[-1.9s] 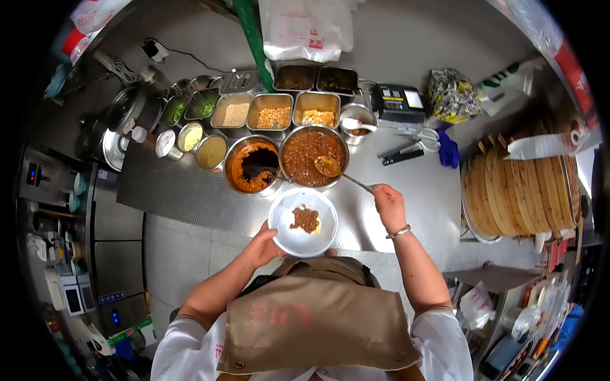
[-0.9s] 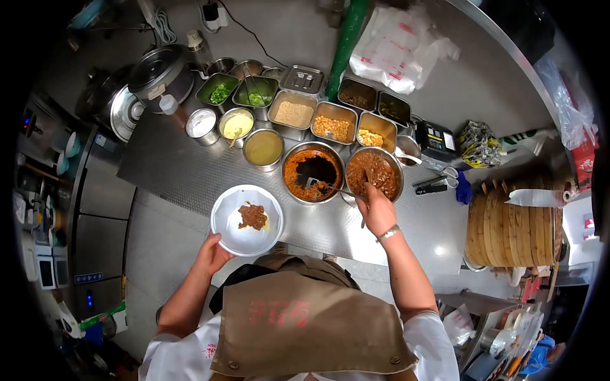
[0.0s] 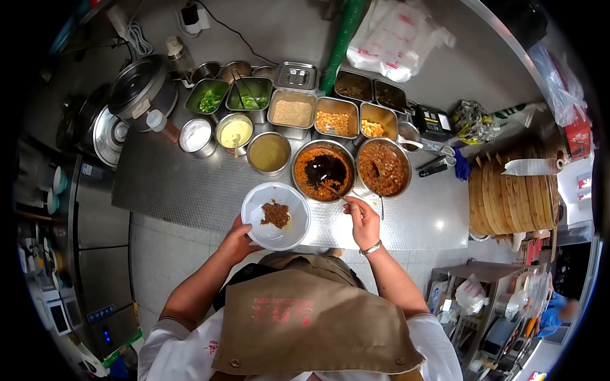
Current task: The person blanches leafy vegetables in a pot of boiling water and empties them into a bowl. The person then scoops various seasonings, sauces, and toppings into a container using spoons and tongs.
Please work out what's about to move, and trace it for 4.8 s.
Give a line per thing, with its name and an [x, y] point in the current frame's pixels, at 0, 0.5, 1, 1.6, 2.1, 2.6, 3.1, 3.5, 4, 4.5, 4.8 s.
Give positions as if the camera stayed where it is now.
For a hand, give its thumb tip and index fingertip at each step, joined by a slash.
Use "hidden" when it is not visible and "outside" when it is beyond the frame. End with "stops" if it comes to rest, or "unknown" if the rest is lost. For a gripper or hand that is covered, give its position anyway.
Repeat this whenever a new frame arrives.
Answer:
white plastic bowl: [275, 216] [276, 216] [279, 215] [282, 217] [283, 219] [285, 220] [257, 222] [308, 192] [345, 165] [339, 157] [320, 178]
long metal chili-oil ladle: [335, 192] [340, 186] [346, 195] [345, 196] [328, 220] [344, 185] [349, 188] stops
left hand: [250, 227]/[251, 211] [251, 227]/[252, 211] [255, 224]/[254, 211] [257, 226]/[258, 213] [259, 230]/[260, 214] [260, 235]/[260, 215] [238, 249]/[245, 231] [296, 228]/[290, 204] [345, 186]/[332, 172] [337, 179]/[324, 168] [319, 210]/[304, 193]
right hand: [352, 205]/[347, 199] [358, 213]/[355, 205] [364, 218]/[361, 210] [392, 215]/[381, 212] [370, 234]/[360, 230] [376, 208]/[371, 203] [377, 200]/[374, 190] [422, 148]/[425, 144] [424, 139]/[425, 137] [392, 123]/[389, 122] [375, 121]/[374, 120]

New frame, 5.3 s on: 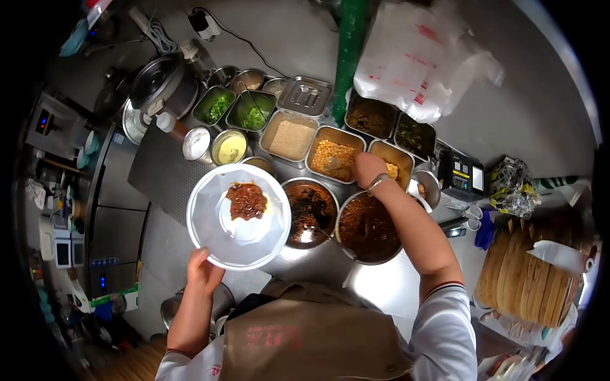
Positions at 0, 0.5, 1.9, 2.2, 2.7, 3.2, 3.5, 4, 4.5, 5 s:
white plastic bowl: [238, 216] [206, 181] [280, 142] [245, 142] [189, 146] [217, 136] [215, 136] [158, 150] [150, 155] [158, 145]
small metal spoon: [341, 165] [341, 152] [315, 139] [309, 124] [290, 139] [282, 122] [270, 117] [274, 143] stops
left hand: [202, 250]/[215, 229] [171, 198]/[188, 183] [247, 141]/[248, 130] [212, 144]/[221, 131] [161, 154]/[171, 142] [189, 141]/[194, 132] [186, 142]/[194, 130] [133, 163]/[144, 152] [126, 168]/[138, 158] [132, 154]/[149, 147]
right hand: [357, 167]/[356, 161] [353, 163]/[353, 162] [336, 146]/[336, 143] [327, 130]/[324, 126] [287, 129]/[290, 132] [289, 116]/[287, 116] [283, 113]/[280, 113] [263, 126]/[264, 117] [248, 97]/[242, 90] [250, 118]/[257, 115]

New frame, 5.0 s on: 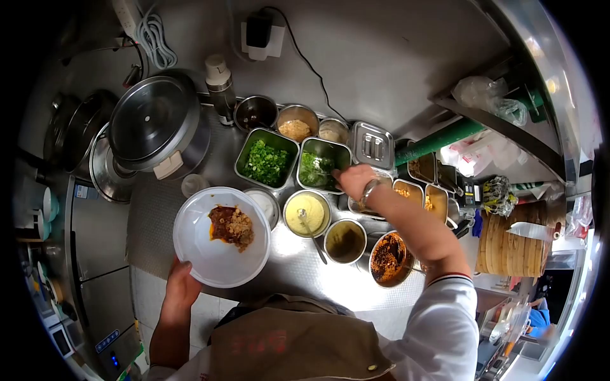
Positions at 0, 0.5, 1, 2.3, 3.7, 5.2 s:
white plastic bowl: [222, 236] [245, 253] [229, 245] [254, 224] [238, 211] [229, 239]
left hand: [188, 265]/[195, 237] [214, 287]/[212, 260] [193, 273]/[197, 240] [219, 245]/[219, 217] [203, 235]/[203, 209] [198, 268]/[187, 227]
right hand: [342, 182]/[342, 175] [349, 168]/[345, 167] [340, 178]/[341, 178] [339, 182]/[344, 182] [331, 177]/[339, 174] [336, 189]/[346, 185]

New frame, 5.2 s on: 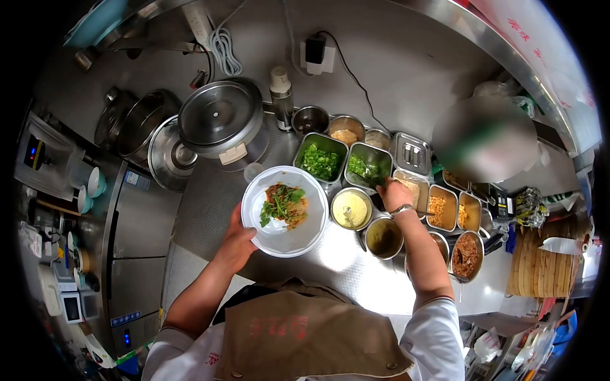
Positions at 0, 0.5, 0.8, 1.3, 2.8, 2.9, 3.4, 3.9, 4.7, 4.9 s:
white plastic bowl: [285, 211] [287, 210] [295, 211] [341, 236] [262, 287] [259, 282] [271, 243] [277, 209] [312, 202] [313, 205]
metal tongs: [376, 178] [371, 179] [368, 174] [375, 180] [375, 180] [375, 180] [371, 181] [384, 185] [349, 200] [351, 202]
left hand: [254, 230]/[248, 200] [255, 230]/[251, 202] [258, 221]/[272, 202] [296, 241]/[312, 226] [232, 301]/[231, 265] [230, 297]/[228, 261] [235, 267]/[233, 235] [245, 227]/[244, 196] [287, 213]/[282, 177] [287, 215]/[283, 179]
right hand: [379, 187]/[387, 184] [376, 189]/[383, 189] [381, 195]/[389, 193] [410, 254]/[419, 246] [326, 320]/[328, 315] [344, 303]/[348, 295] [376, 189]/[385, 182] [400, 197]/[405, 188] [384, 207]/[373, 192] [384, 209]/[373, 195]

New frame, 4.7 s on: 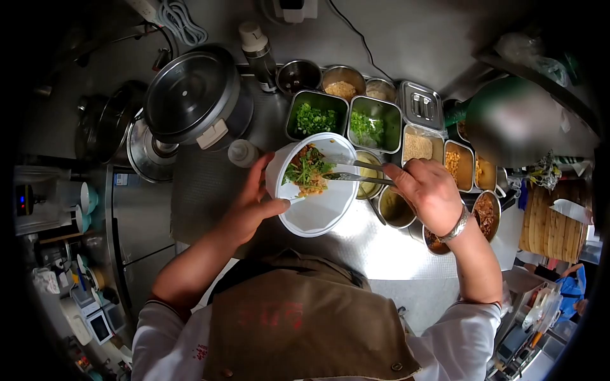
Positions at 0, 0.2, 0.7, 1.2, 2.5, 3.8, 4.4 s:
white plastic bowl: [314, 184] [315, 187] [306, 179] [291, 171] [297, 169] [304, 184] [297, 175]
metal tongs: [358, 172] [361, 174] [383, 161] [398, 138] [331, 187] [308, 190] [390, 160]
left hand: [284, 205]/[272, 156] [285, 208]/[273, 158] [274, 198]/[264, 158] [258, 194]/[247, 157] [279, 204]/[251, 163] [274, 215]/[256, 165] [265, 206]/[248, 162]
right hand: [406, 187]/[391, 169] [405, 188]/[391, 171] [425, 184]/[423, 168] [424, 161]/[425, 143] [355, 214]/[359, 200] [344, 206]/[331, 188] [418, 186]/[422, 169]

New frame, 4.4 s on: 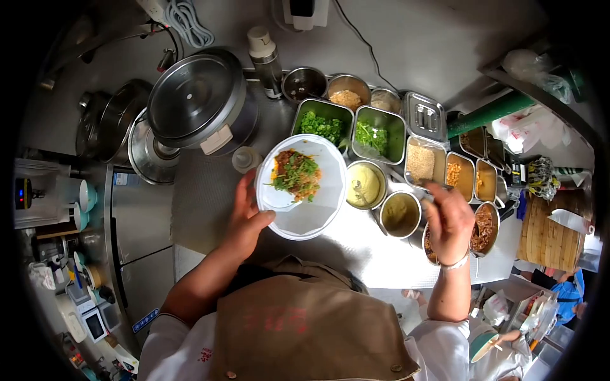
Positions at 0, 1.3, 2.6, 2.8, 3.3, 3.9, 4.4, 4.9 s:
white plastic bowl: [302, 186] [311, 190] [318, 204] [317, 202] [300, 186] [305, 185] [310, 189] [306, 185]
metal tongs: [395, 173] [315, 198] [353, 187] [355, 186] [410, 147] [345, 208] [339, 207] [350, 207]
left hand: [270, 216]/[253, 170] [285, 218]/[265, 170] [291, 228]/[276, 173] [289, 226]/[274, 173] [269, 212]/[253, 169] [278, 214]/[258, 167] [285, 217]/[264, 169] [277, 212]/[259, 169]
right hand: [422, 200]/[427, 184] [360, 218]/[346, 202] [396, 207]/[382, 190] [400, 207]/[389, 193] [438, 173]/[437, 157] [380, 230]/[375, 214] [378, 226]/[366, 211] [392, 228]/[386, 214]

